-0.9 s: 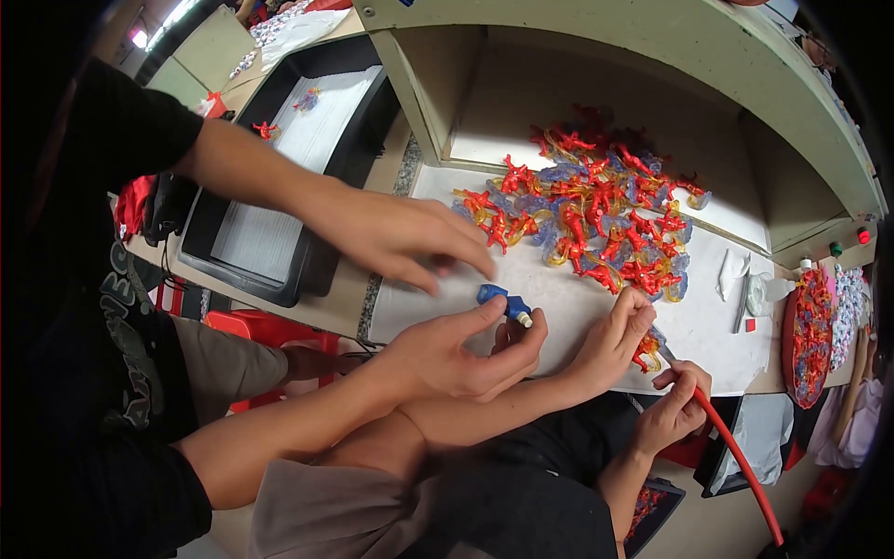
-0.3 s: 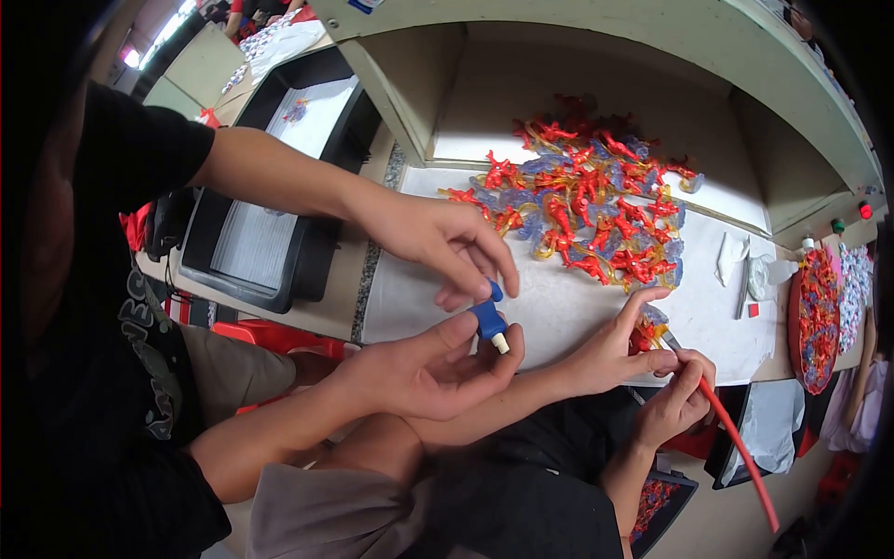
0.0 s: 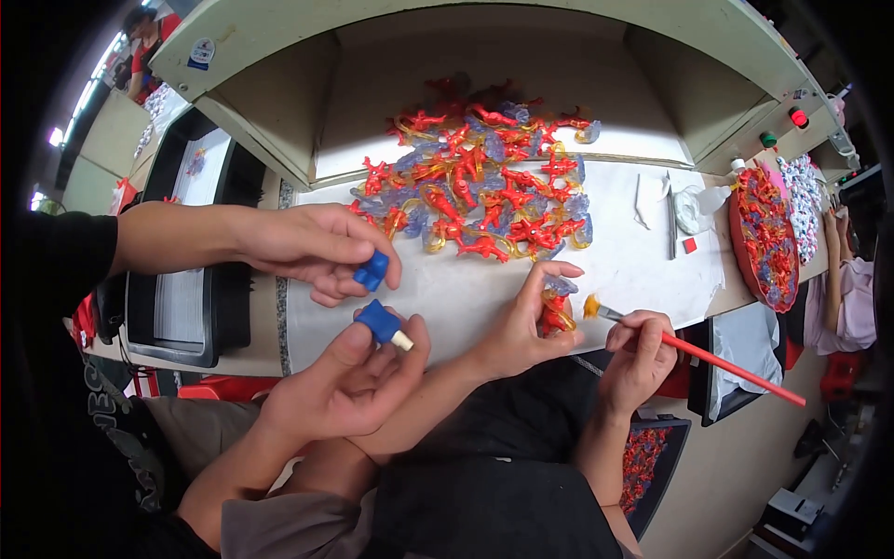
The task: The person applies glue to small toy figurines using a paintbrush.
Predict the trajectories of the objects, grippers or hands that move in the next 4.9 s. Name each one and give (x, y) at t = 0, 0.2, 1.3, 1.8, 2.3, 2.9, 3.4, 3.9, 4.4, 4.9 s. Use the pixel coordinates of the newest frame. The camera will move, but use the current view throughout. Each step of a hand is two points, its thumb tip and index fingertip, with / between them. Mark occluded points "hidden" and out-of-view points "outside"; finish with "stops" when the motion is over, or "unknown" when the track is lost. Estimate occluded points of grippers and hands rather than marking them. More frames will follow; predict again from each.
red-handled paintbrush: (703, 355) (697, 343) (698, 358) (695, 346) (703, 360) (681, 376) (678, 335) (786, 223) (777, 311) (704, 359)
red figurine with translucent yellow and blue base: (556, 306) (579, 313) (570, 313) (563, 309) (567, 316) (550, 311) (548, 307) (563, 304) (557, 302) (559, 314)
left hand: (581, 339)/(575, 283) (600, 339)/(599, 280) (589, 341)/(593, 284) (581, 339)/(584, 284) (584, 349)/(588, 291) (571, 343)/(571, 287) (571, 337)/(567, 278) (594, 336)/(582, 283) (592, 333)/(575, 279) (583, 346)/(579, 291)
right hand: (648, 316)/(624, 317) (651, 313)/(629, 314) (650, 307)/(631, 310) (638, 309)/(618, 312) (635, 311)/(615, 309) (613, 316)/(593, 317) (629, 297)/(611, 297) (741, 215)/(737, 228) (746, 270)/(733, 268) (641, 317)/(635, 315)

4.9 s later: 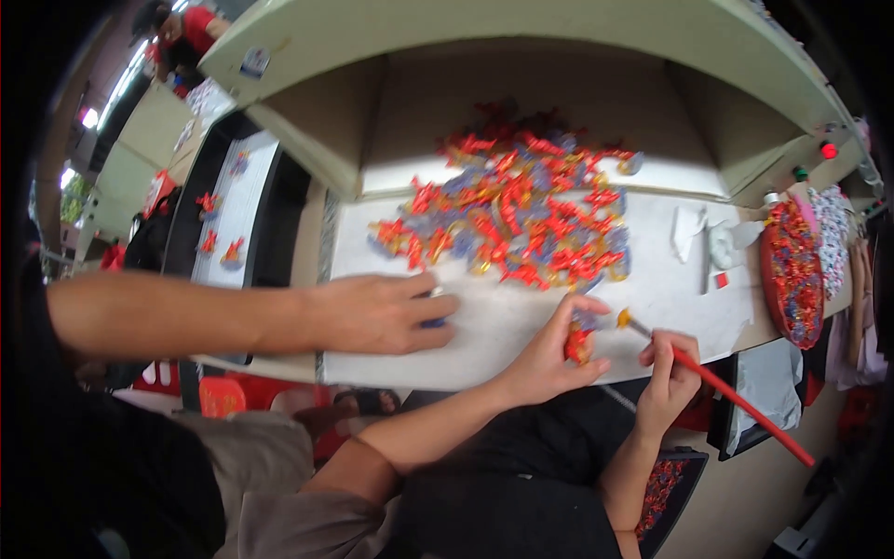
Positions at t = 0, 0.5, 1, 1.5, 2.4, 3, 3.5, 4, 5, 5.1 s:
red-handled paintbrush: (719, 386) (692, 394) (697, 378) (685, 358) (674, 387) (694, 440) (726, 393) (690, 392) (671, 424) (689, 435)
left hand: (602, 370)/(601, 316) (595, 364)/(596, 312) (594, 351)/(594, 304) (593, 360)/(595, 304) (600, 361)/(593, 305) (607, 367)/(591, 298) (597, 367)/(590, 302) (590, 356)/(594, 304) (544, 300)/(582, 303) (542, 299)/(579, 301)
right hand: (661, 343)/(654, 340) (619, 347)/(620, 342) (642, 339)/(636, 333) (638, 332)/(631, 329) (639, 357)/(636, 349) (657, 394)/(660, 386) (680, 353)/(678, 350) (647, 347)/(643, 344) (612, 356)/(614, 354) (632, 373)/(630, 367)

